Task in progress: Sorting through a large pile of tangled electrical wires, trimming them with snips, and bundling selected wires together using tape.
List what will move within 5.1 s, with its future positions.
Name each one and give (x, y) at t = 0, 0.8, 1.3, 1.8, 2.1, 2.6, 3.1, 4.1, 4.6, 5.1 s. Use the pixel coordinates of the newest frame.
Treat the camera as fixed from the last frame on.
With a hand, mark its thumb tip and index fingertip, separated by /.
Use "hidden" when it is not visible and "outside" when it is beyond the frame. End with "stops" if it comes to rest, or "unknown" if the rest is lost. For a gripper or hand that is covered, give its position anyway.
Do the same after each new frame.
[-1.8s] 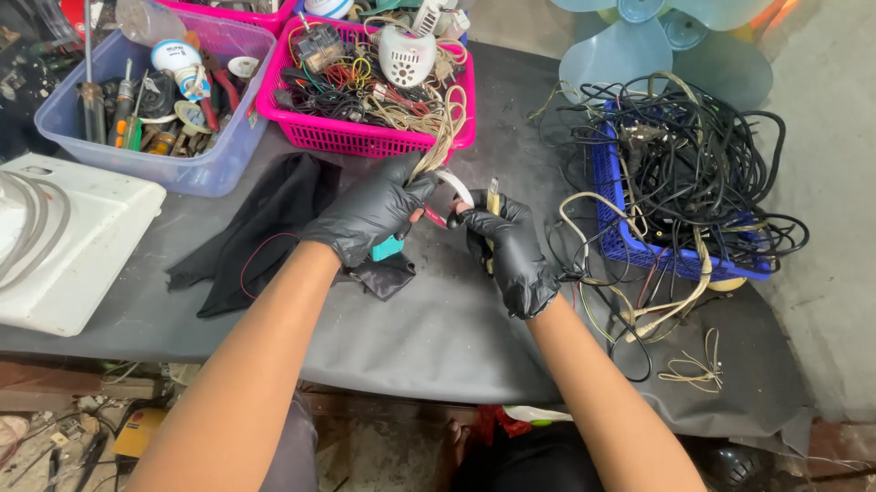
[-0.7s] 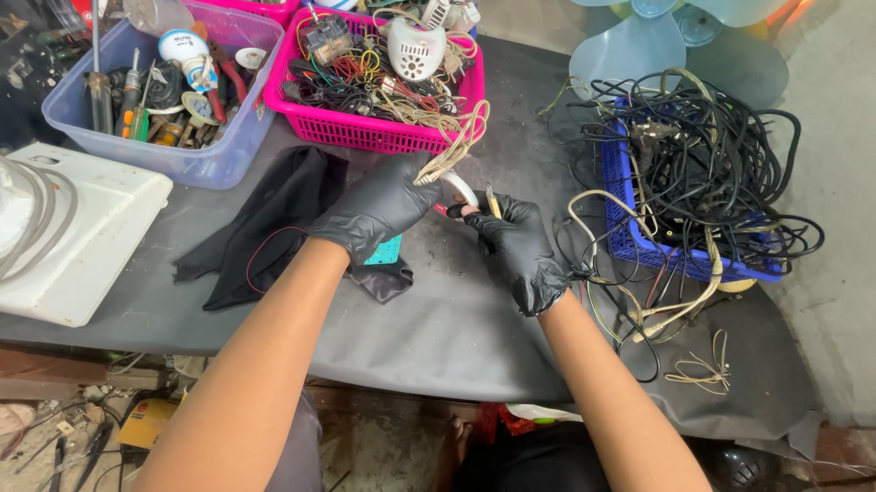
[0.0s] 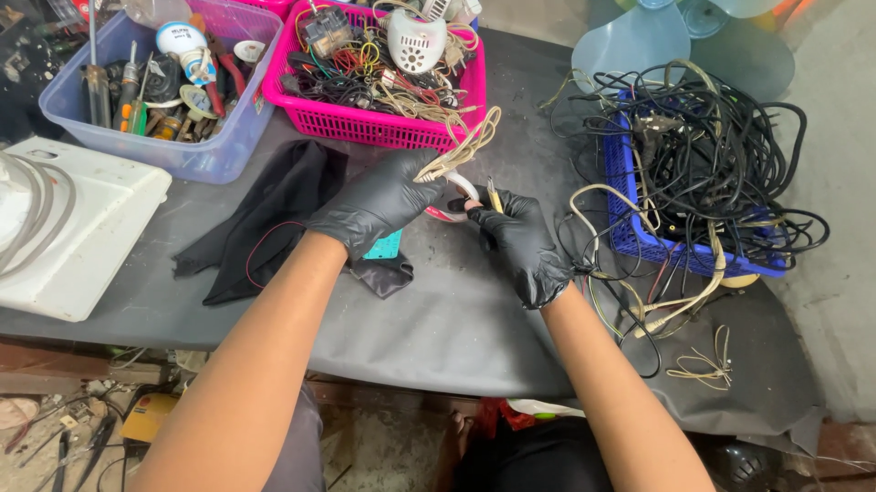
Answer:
yellow utility knife: (497, 205) (526, 183) (505, 188) (498, 197) (499, 196) (499, 231) (491, 204) (487, 196) (503, 214) (491, 211)
left hand: (460, 176)/(461, 165) (467, 180)/(461, 168) (460, 183)/(455, 171) (466, 185)/(462, 170) (469, 178)/(459, 164) (481, 187)/(469, 172) (467, 186)/(461, 171) (462, 195)/(459, 177) (452, 184)/(435, 154) (441, 179)/(430, 150)
right hand: (458, 206)/(461, 196) (498, 185)/(497, 173) (491, 193)/(491, 176) (478, 199)/(479, 192) (484, 196)/(483, 194) (471, 216)/(475, 205) (488, 210)/(489, 185) (492, 206)/(494, 171) (458, 207)/(469, 197) (451, 214)/(455, 209)

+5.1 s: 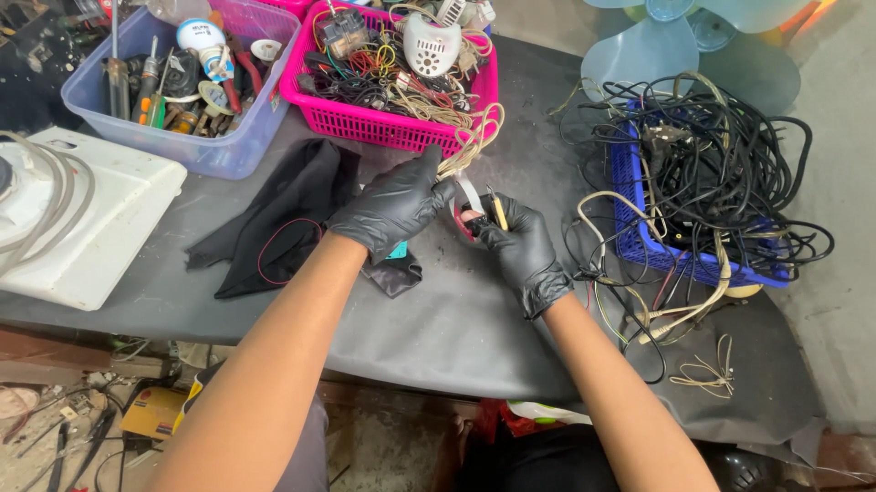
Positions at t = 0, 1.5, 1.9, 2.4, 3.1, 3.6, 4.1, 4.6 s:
thin roll of tape: (467, 208) (449, 209) (445, 212) (444, 213) (450, 221) (450, 219) (448, 224) (442, 223)
yellow utility knife: (501, 216) (500, 207) (509, 182) (502, 204) (495, 202) (495, 202) (487, 204) (512, 204)
left hand: (453, 183)/(442, 153) (455, 202)/(448, 155) (460, 208)/(450, 157) (456, 205)/(447, 153) (455, 209)/(458, 156) (451, 209)/(457, 162) (443, 217)/(463, 189) (444, 205)/(458, 171)
right hand: (461, 217)/(465, 212) (461, 194)/(463, 199) (482, 192)/(476, 199) (499, 199)/(502, 189) (493, 226)/(498, 184) (497, 238)/(497, 202) (498, 239)/(496, 201) (524, 224)/(525, 197)

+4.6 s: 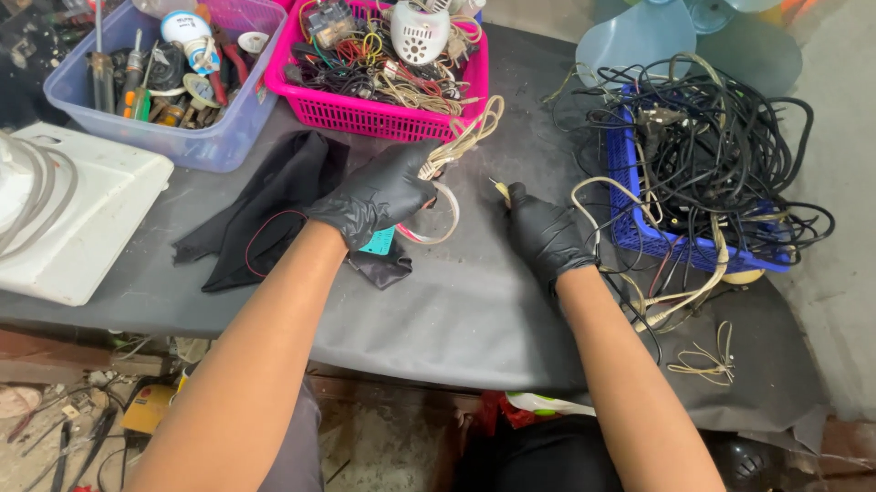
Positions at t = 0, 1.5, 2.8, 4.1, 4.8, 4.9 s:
bundled beige extension cord with teal socket: (438, 160) (439, 143) (436, 157) (414, 108) outside (350, 38)
thin roll of tape: (427, 213) (475, 190) stops
yellow utility knife: (504, 194) (525, 183) hidden (529, 173) stops
left hand: (431, 195)/(445, 161) (444, 175)/(443, 141) (438, 180)/(452, 158) (416, 148)/(412, 98) (321, 50)/outside (323, 63)/outside
right hand: (516, 214)/(517, 187) (497, 160)/(517, 143) (450, 174)/(454, 139) (439, 139)/(447, 119) (404, 49)/outside (393, 81)/(382, 34)

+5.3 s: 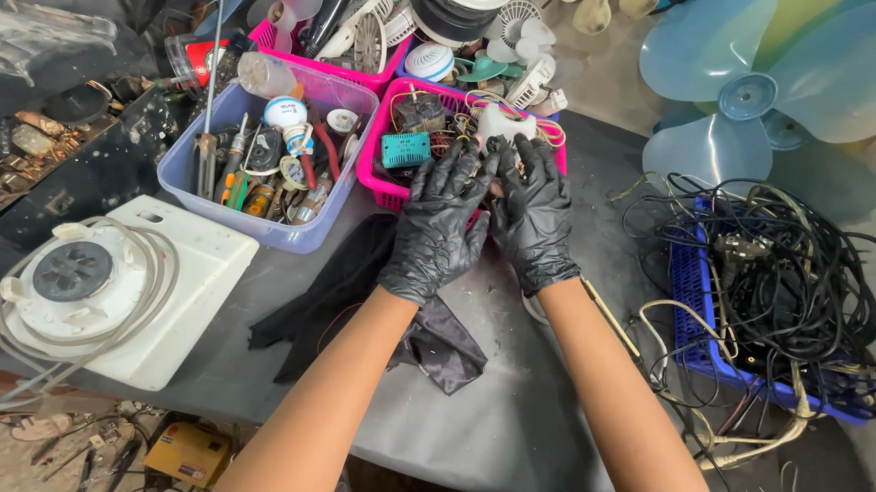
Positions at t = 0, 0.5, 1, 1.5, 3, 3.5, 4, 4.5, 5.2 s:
bundled beige extension cord with teal socket: (496, 184) (524, 192) (552, 201) stops
tangled pile of black wires: (773, 277) (773, 277) (773, 277) (726, 241) (764, 261) (812, 271) (797, 275) (824, 291) (845, 297)
left hand: (486, 216)/(497, 163) (496, 228)/(501, 176) (550, 239)/(565, 186) (714, 316)/(732, 265) (806, 347)/(850, 300) (830, 389)/(873, 304) (823, 369)/(857, 316) (831, 368)/(856, 318) (814, 359)/(849, 311)
right hand: (491, 198)/(496, 147) (492, 192)/(513, 146) (566, 222)/(588, 159) (800, 274)/(855, 219) (863, 306)/(865, 299) outside outside outside/(863, 323) outside

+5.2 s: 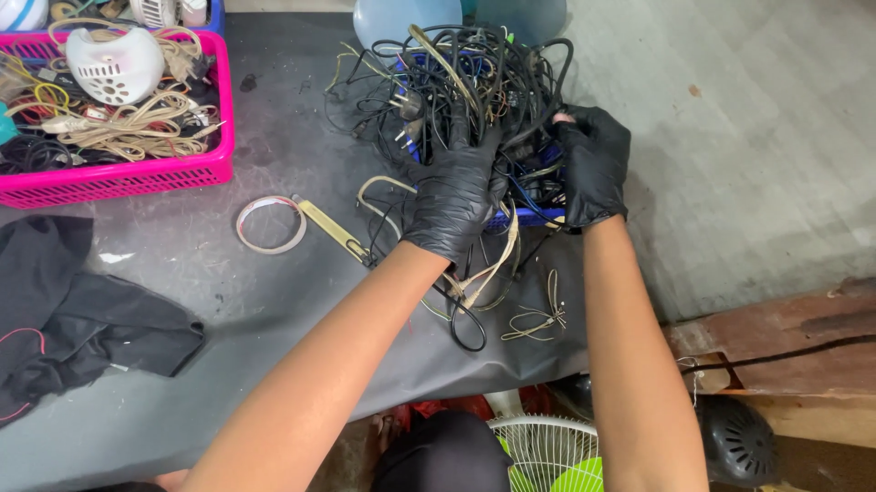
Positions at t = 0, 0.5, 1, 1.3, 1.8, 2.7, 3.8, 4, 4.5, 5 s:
tangled pile of black wires: (474, 109) (479, 108) (487, 109) (461, 106) (461, 106) (481, 121) (464, 119) (451, 96) (464, 117) (455, 104)
long black cable: (561, 93) (616, 92) (623, 45) (497, 96) (461, 135) (475, 106) (453, 124) (448, 120) (442, 108) (462, 129)
left hand: (500, 179)/(502, 121) (500, 183)/(508, 119) (513, 181)/(492, 93) (468, 133)/(499, 90) (373, 56)/(401, 82) (406, 21)/(434, 45) (418, 91)/(421, 55) (509, 160)/(516, 95) (374, 44)/(403, 35) (502, 119)/(502, 111)
right hand: (559, 110)/(559, 110) (657, 73)/(651, 81) (687, 30)/(683, 41) (503, 95)/(509, 87) (510, 144)/(518, 132) (514, 138)/(523, 136) (496, 151)/(490, 136) (489, 143)/(473, 122) (517, 162)/(496, 134) (476, 140)/(475, 135)

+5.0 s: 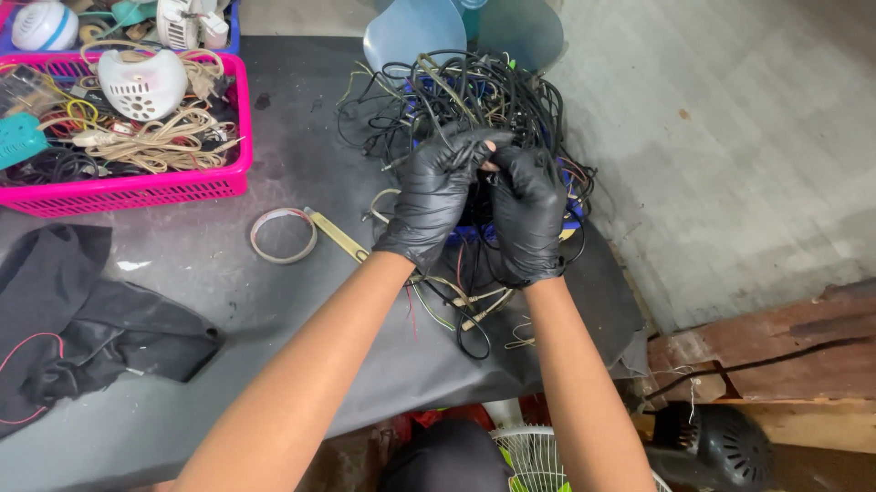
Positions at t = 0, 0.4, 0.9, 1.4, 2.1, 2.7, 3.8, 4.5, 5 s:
tangled pile of black wires: (476, 120) (489, 132) (491, 121) (495, 122) (494, 126) (494, 124) (494, 118) (482, 128) (478, 129)
long black cable: (472, 144) (478, 140) (493, 151) (506, 163) (486, 153) (507, 146) (478, 140) (449, 93) (449, 119)
left hand: (510, 134)/(510, 127) (447, 92)/(471, 115) (532, 162)/(534, 139) (511, 169)/(515, 172) (489, 156)/(485, 160) (524, 159)/(521, 176) (506, 138)/(500, 164) (443, 76)/(423, 117) (467, 122)/(456, 144)
right hand: (485, 154)/(484, 149) (511, 165)/(512, 157) (515, 149)/(511, 160) (507, 168)/(527, 157) (499, 171)/(541, 145) (506, 180)/(536, 168) (504, 171)/(539, 142) (495, 198)/(542, 163) (508, 164)/(544, 147)

